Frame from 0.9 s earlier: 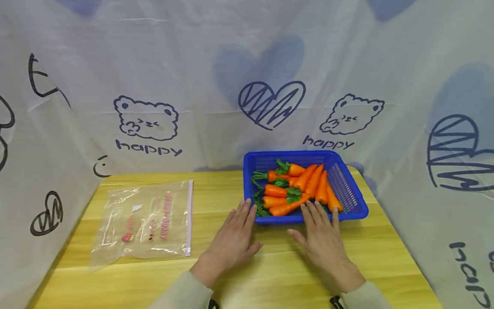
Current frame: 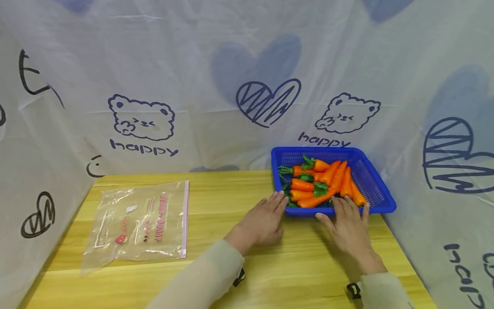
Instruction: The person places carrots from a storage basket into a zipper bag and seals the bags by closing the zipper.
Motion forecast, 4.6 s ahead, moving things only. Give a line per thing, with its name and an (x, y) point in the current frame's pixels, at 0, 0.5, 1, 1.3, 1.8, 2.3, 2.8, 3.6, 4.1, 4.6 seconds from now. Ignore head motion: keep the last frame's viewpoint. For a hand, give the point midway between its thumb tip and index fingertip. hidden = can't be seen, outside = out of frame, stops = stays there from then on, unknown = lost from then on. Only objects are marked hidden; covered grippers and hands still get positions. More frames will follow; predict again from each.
clear zipper bag: (139, 224) (139, 224) (139, 224) (139, 224) (139, 223) (157, 228) (172, 246) (181, 237) (227, 229) (237, 230)
left hand: (283, 211) (281, 207) (248, 197) (209, 198) (184, 208) (200, 221) (216, 232) (217, 221) (224, 198) (198, 207)
right hand: (320, 203) (310, 199) (283, 197) (259, 205) (240, 221) (242, 228) (243, 233) (240, 227) (247, 207) (261, 192)

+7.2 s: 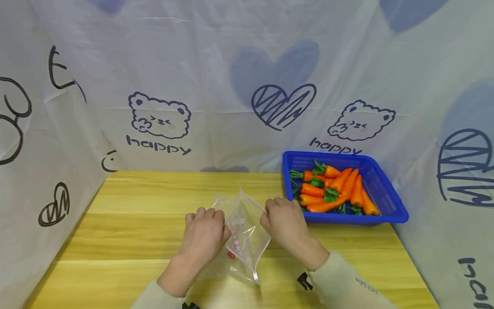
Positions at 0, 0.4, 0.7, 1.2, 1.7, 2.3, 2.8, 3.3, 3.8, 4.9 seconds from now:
orange toy carrot: (316, 191) (316, 191) (316, 191) (316, 191) (316, 191) (310, 189) (314, 190) (315, 189) (317, 184) (303, 184)
right hand: (267, 213) (268, 212) (266, 213) (300, 183) (308, 185) (310, 195) (312, 193) (309, 188) (312, 185) (300, 186)

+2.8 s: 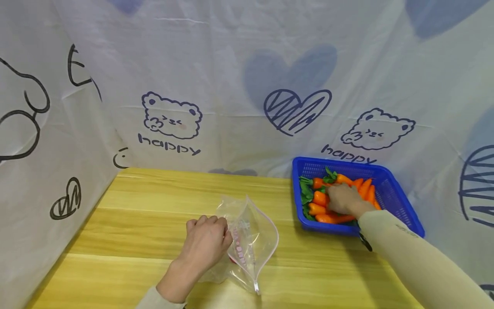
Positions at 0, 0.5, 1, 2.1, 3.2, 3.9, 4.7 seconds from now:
clear zipper bag: (242, 245) (242, 246) (242, 246) (242, 246) (244, 250) (244, 240) (250, 240)
orange toy carrot: (325, 199) (326, 198) (329, 195) (315, 199) (272, 252) (253, 247) (260, 247)
left hand: (224, 232) (225, 232) (227, 232) (228, 231) (239, 228) (243, 223) (223, 216)
right hand: (321, 200) (318, 195) (322, 192) (310, 194) (267, 239) (254, 227) (275, 219)

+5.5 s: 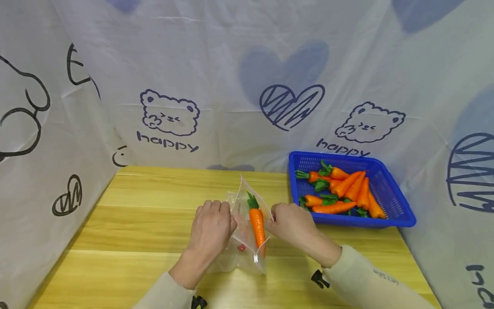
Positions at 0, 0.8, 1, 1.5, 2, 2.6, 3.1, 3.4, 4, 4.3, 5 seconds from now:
orange toy carrot: (258, 228) (255, 225) (256, 225) (252, 225) (249, 230) (248, 232) stops
orange toy carrot: (334, 208) (334, 208) (334, 208) (334, 208) (334, 208) (334, 208) (328, 207) (327, 200) (325, 200) (326, 196) (323, 188)
right hand: (271, 221) (271, 220) (270, 222) (271, 219) (270, 214) (318, 196) (322, 204) (320, 201) (320, 199) (319, 192) (319, 188)

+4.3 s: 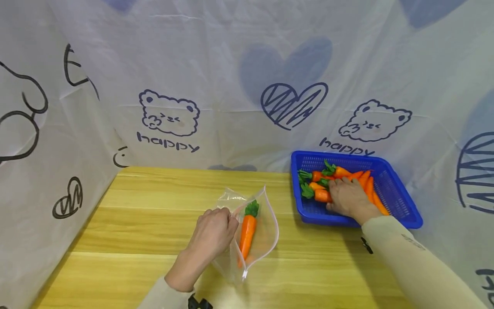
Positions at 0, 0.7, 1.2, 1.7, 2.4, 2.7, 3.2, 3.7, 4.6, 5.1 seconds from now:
clear zipper bag: (246, 234) (246, 234) (246, 235) (246, 236) (246, 235) (245, 235) (236, 232) (236, 232) (240, 237) (238, 236)
orange toy carrot: (247, 236) (247, 236) (247, 236) (246, 237) (246, 237) (245, 237) (244, 236) (244, 236) (243, 240) (241, 247)
orange toy carrot: (329, 197) (326, 190) (326, 189) (325, 199) (324, 209) (323, 207) (322, 194) (315, 192) (270, 235) (252, 225)
left hand: (228, 221) (228, 221) (228, 221) (228, 221) (228, 221) (227, 221) (215, 221) (215, 222) (225, 225) (235, 215)
right hand: (322, 193) (322, 188) (320, 187) (317, 193) (321, 207) (318, 206) (318, 192) (311, 193) (262, 228) (252, 218)

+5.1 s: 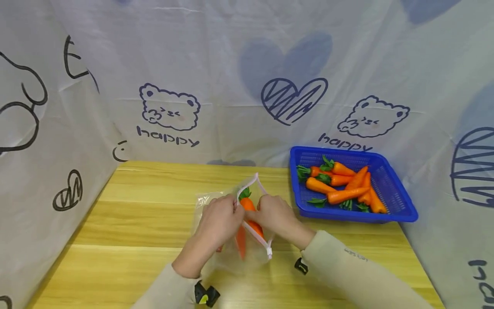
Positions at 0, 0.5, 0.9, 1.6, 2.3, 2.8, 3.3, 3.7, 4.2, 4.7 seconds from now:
clear zipper bag: (239, 229) (243, 217) (253, 207) (256, 223) stops
orange toy carrot: (241, 239) (234, 234) (263, 229) (268, 236) (261, 236) stops
orange toy carrot: (252, 217) (236, 215) (259, 211) (264, 223) stops
left hand: (236, 209) (227, 193) (217, 200) (217, 219) (221, 200) (224, 199) (228, 199) stops
right hand: (252, 212) (273, 204) (281, 187) (275, 200) (282, 198) (281, 199) (287, 182) (322, 173) (330, 187) (329, 190)

